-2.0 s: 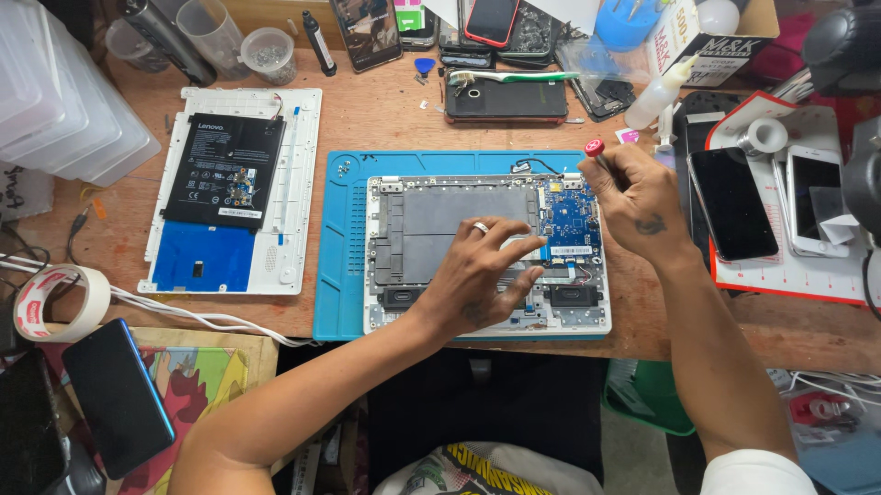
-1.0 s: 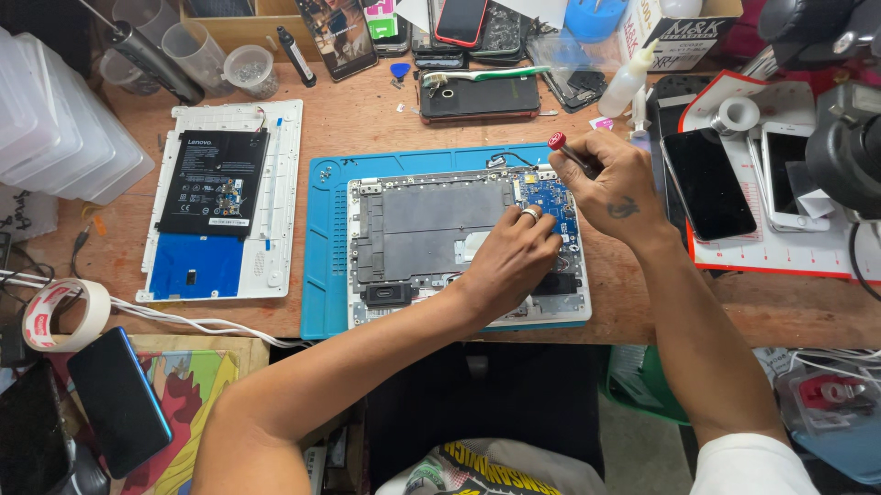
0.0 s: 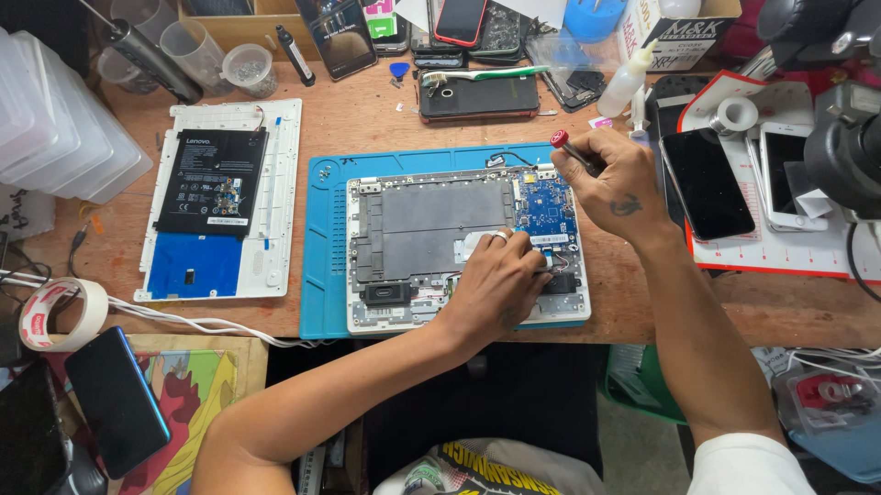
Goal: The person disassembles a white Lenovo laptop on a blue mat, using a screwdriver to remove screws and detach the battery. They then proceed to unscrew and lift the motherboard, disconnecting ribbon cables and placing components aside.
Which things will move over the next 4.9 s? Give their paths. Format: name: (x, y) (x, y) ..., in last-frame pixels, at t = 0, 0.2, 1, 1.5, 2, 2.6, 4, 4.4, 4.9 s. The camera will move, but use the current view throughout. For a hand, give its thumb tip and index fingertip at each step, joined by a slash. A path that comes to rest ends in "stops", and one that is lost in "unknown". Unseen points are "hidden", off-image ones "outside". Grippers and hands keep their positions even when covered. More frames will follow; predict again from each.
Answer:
red-capped precision screwdriver: (574, 153) (576, 155) (592, 258) (590, 250) (608, 251) (597, 263) (625, 295) (662, 297) (645, 282)
small strip of clear tape: hidden hidden hidden hidden hidden hidden (600, 302) (626, 318) (617, 296)
left hand: (548, 279)/(536, 270) (547, 276)/(537, 269) (549, 276)/(542, 269) (552, 273)/(542, 264) (564, 297)/(558, 273) (565, 297)/(558, 268) (563, 294)/(558, 276) (562, 293)/(556, 275) (558, 288)/(560, 255)
right hand: (555, 157)/(567, 155) (556, 156)/(567, 156) (578, 265)/(583, 256) (572, 265)/(571, 242) (589, 254)/(588, 246) (581, 269)/(586, 267) (607, 301)/(605, 303) (637, 304)/(633, 309) (619, 287)/(635, 264)

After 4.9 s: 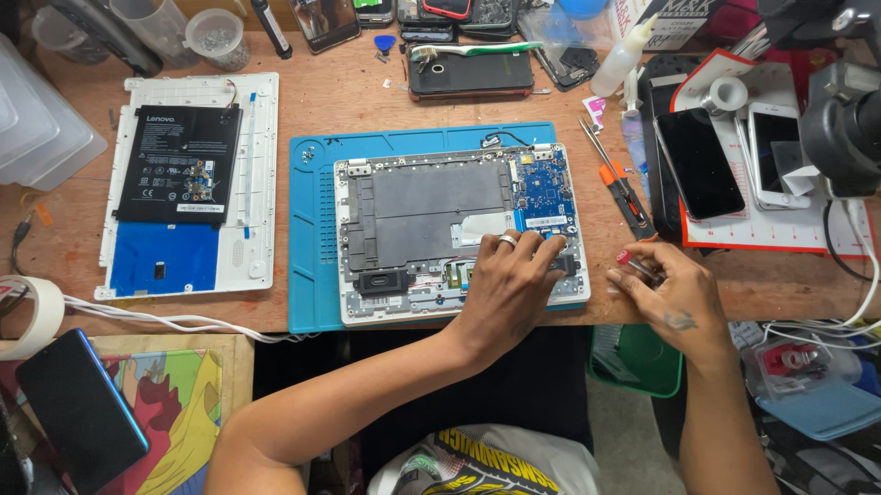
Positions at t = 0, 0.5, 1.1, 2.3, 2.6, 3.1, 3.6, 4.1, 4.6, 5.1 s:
red-capped precision screwdriver: (639, 267) (665, 243) (583, 238) stops
left hand: (557, 276)/(560, 241) (516, 228)/(521, 216) (539, 248)/(539, 239) (553, 247)/(547, 238) (551, 246)/(546, 237) stops
right hand: (613, 272)/(628, 249) (640, 237)/(637, 239) (564, 241)/(571, 234) stops

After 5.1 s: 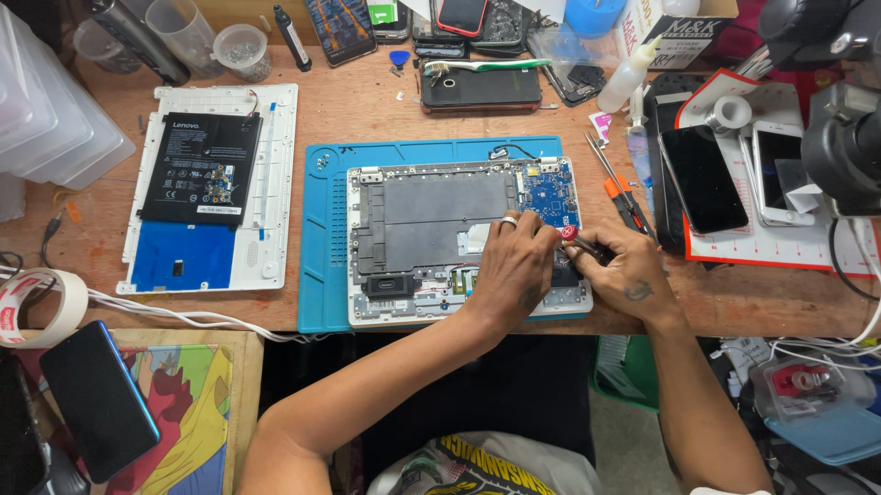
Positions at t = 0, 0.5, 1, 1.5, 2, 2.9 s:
red-capped precision screwdriver: (585, 245) (585, 245) (587, 243) (597, 250) (655, 205) (573, 223)
left hand: (552, 248)/(550, 243) (552, 249)/(550, 247) (544, 233)/(549, 228) (500, 239)/(519, 222) (523, 248)/(513, 222) (514, 225)/(509, 220)
right hand: (570, 248)/(571, 241) (571, 251)/(570, 242) (571, 251)/(574, 243) (575, 259)/(585, 258) (626, 207)/(619, 212) (546, 234)/(568, 187)

